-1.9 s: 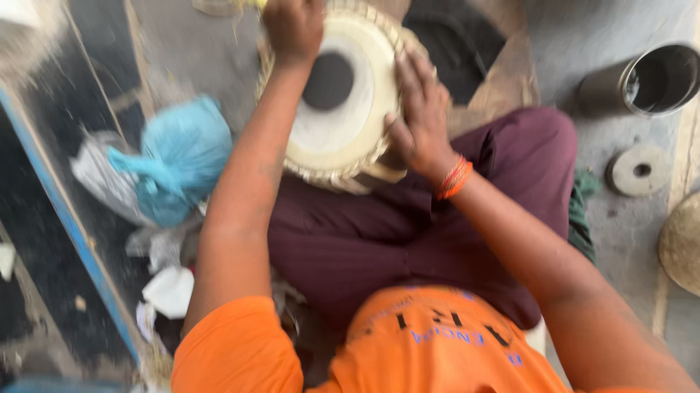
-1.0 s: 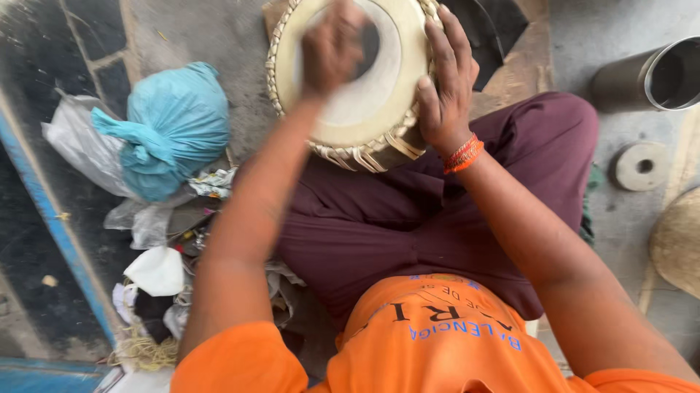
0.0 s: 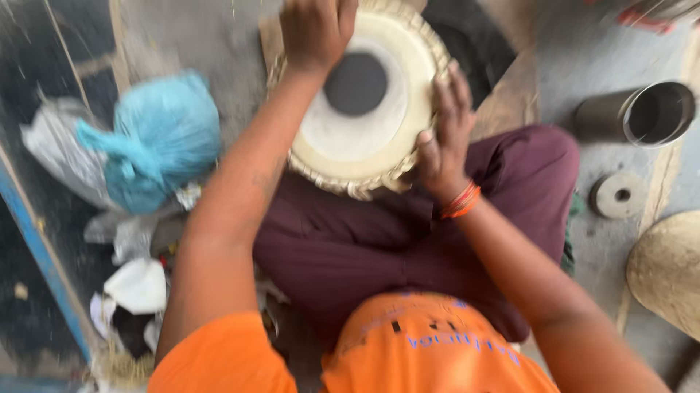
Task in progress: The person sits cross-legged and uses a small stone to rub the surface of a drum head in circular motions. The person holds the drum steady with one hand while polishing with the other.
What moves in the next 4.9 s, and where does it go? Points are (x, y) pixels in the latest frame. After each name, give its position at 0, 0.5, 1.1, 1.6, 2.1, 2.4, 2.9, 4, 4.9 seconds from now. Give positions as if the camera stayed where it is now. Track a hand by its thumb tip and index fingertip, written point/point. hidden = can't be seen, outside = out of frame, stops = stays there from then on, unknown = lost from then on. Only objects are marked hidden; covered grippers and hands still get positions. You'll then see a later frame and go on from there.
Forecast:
tabla drum with cream head and black centre: (359, 93) (371, 125) (371, 136) (371, 136) (391, 124) (398, 101) (419, 93) (419, 89) (428, 87)
small dark polishing stone: hidden hidden hidden (452, 173) (400, 117) (369, 85) hidden (389, 94) hidden
right hand: (424, 117)/(436, 64) (446, 126)/(463, 74) (479, 204)/(461, 191) (459, 135)/(451, 131) (408, 25)/(413, 19) (388, 58)/(394, 46) outside/(449, 2) (423, 24)/(435, 23) (429, 19)/(448, 20)

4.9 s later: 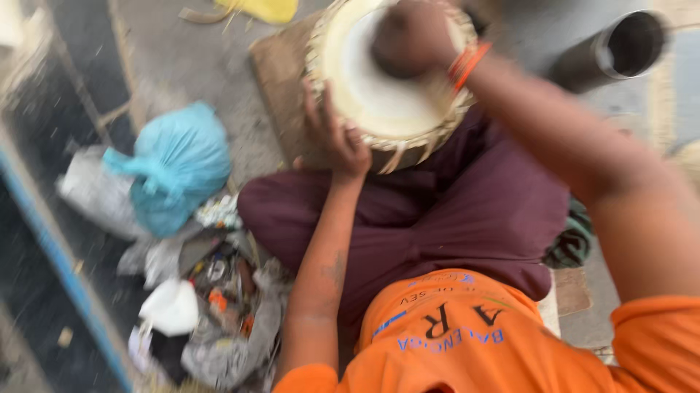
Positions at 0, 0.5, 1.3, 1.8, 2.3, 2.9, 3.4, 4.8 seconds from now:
tabla drum with cream head and black centre: (390, 71) (393, 61) (402, 65) (394, 71) (392, 74) (394, 64) (395, 65) (367, 97)
small dark polishing stone: hidden hidden hidden (358, 91) outside hidden hidden hidden
left hand: (344, 121)/(322, 82) (342, 118)/(321, 80) (349, 119)/(327, 81) (346, 121)/(324, 84) (345, 127)/(320, 92) (346, 132)/(316, 99) (347, 134)/(314, 105) (317, 39)/(297, 16)
right hand: (386, 34)/(402, 32) (386, 13)/(399, 12) (379, 10)/(386, 9) (359, 49)/(364, 46) outside (336, 58)/(334, 48) (313, 14)/(326, 10) (347, 46)/(356, 41)

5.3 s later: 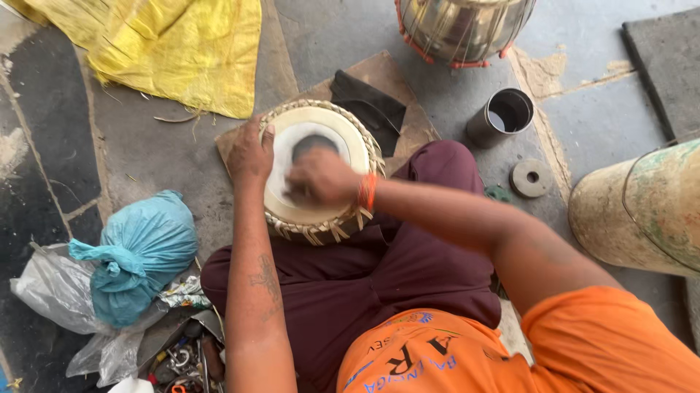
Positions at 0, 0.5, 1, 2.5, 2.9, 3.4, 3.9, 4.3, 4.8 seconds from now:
small dark polishing stone: (297, 193) hidden hidden (297, 191) (295, 172) (295, 119) (293, 201) (297, 201) (300, 125)
right hand: (304, 137)/(310, 133) (295, 149)/(304, 145) (295, 160)/(303, 155) (292, 167)/(297, 162) (296, 163)/(302, 157) (294, 152)/(302, 145) (297, 163)/(300, 158) (288, 174)/(298, 173) (293, 150)/(301, 145)

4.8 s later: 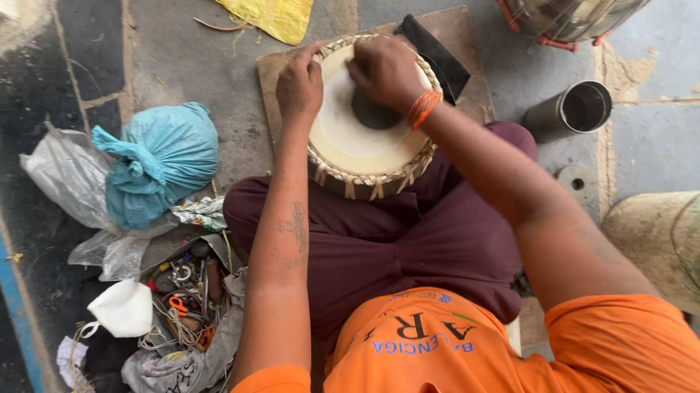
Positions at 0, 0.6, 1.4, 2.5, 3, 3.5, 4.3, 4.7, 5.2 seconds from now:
small dark polishing stone: (360, 66) (332, 145) (350, 66) (398, 52) (357, 132) (369, 76) (369, 80) (361, 101) (372, 89)
left hand: (313, 59)/(317, 45) (309, 58)/(315, 49) (309, 55)/(316, 46) (310, 61)/(315, 46) (316, 52)/(311, 49) (306, 60)/(303, 53) stops
right hand: (346, 93)/(355, 89) (330, 112)/(334, 108) (346, 84)/(353, 85) (371, 86)/(374, 82) (362, 112)/(370, 108) (359, 100)/(362, 96) (364, 85)/(373, 85) (358, 98)/(361, 94) (362, 97)/(366, 92)

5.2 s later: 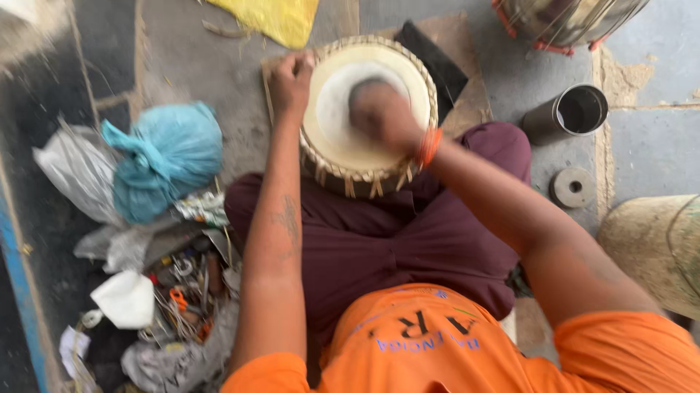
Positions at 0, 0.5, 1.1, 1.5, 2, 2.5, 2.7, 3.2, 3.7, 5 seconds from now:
tabla drum with cream head and black centre: (365, 114) (374, 111) (367, 116) (372, 121) (368, 124) (373, 113) (374, 115) (379, 112) (375, 116) (382, 112)
small dark polishing stone: (372, 89) (384, 77) (356, 75) (368, 53) (337, 127) (338, 103) (333, 107) (330, 98) (345, 44) (340, 80)
right hand: (362, 97)/(366, 93) (373, 108)/(374, 90) (351, 85)/(355, 84) (353, 84)/(356, 81) (349, 93)/(353, 90) (335, 103)/(342, 103) (345, 93)/(343, 91) (324, 106)/(331, 102) (335, 74)/(337, 73) (336, 96)/(337, 92)

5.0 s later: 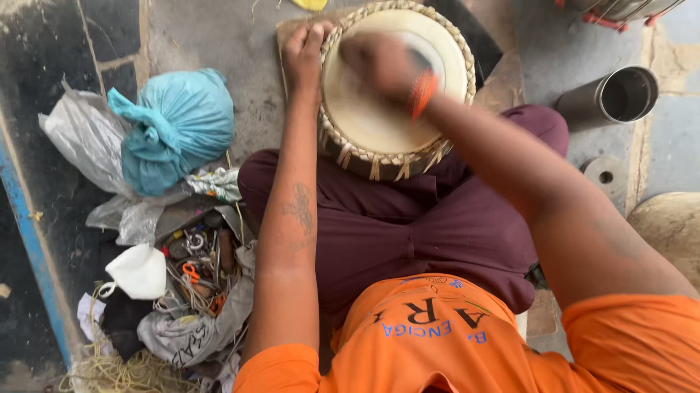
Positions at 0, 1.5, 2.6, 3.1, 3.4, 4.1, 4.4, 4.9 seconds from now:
tabla drum with cream head and black centre: (396, 87) (389, 95) (391, 94) (382, 103) (378, 98) (382, 89) (389, 86) (387, 102)
small dark polishing stone: (352, 51) (361, 14) (370, 36) (364, 134) (366, 119) (371, 115) (376, 74) (347, 121)
right hand: (347, 70)/(349, 65) (345, 44)/(353, 45) (365, 64)/(368, 58) (380, 52)/(385, 45) (362, 96)/(368, 86) (375, 104)/(383, 92) (379, 60)/(384, 48) (362, 63)/(363, 57)

